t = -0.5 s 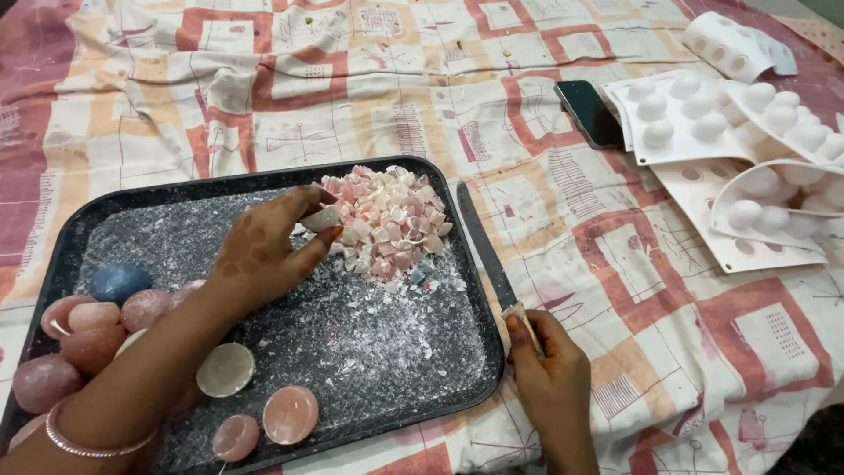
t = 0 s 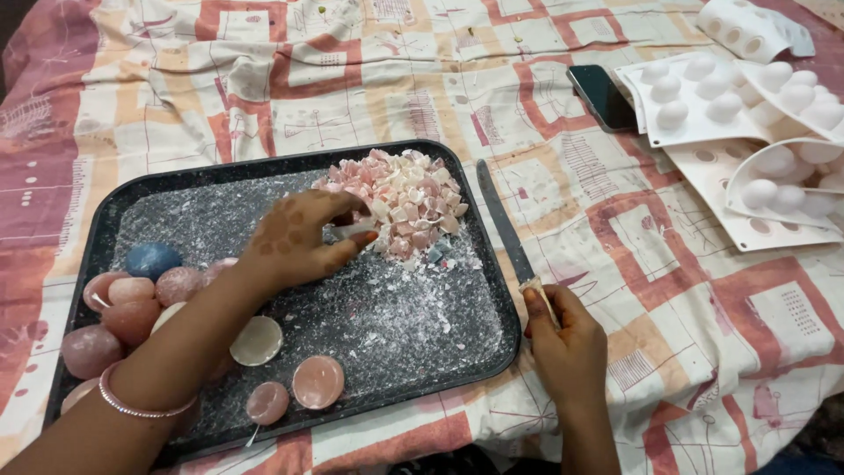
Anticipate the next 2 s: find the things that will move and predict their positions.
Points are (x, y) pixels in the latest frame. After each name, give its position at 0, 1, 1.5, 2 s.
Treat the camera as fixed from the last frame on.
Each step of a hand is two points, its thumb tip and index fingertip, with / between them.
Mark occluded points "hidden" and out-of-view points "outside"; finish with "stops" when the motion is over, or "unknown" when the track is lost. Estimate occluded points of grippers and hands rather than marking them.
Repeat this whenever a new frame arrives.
knife with a pale handle: (521, 261) (520, 260) (631, 240) (657, 225)
whitish translucent wax chunk: (353, 230) (333, 294) stops
left hand: (371, 235)/(363, 206) (331, 186)/(314, 164) (336, 199)/(313, 184) (335, 196)/(313, 188)
right hand: (529, 293)/(528, 301) (545, 278)/(538, 288) (644, 251)/(615, 260) (665, 237)/(645, 243)

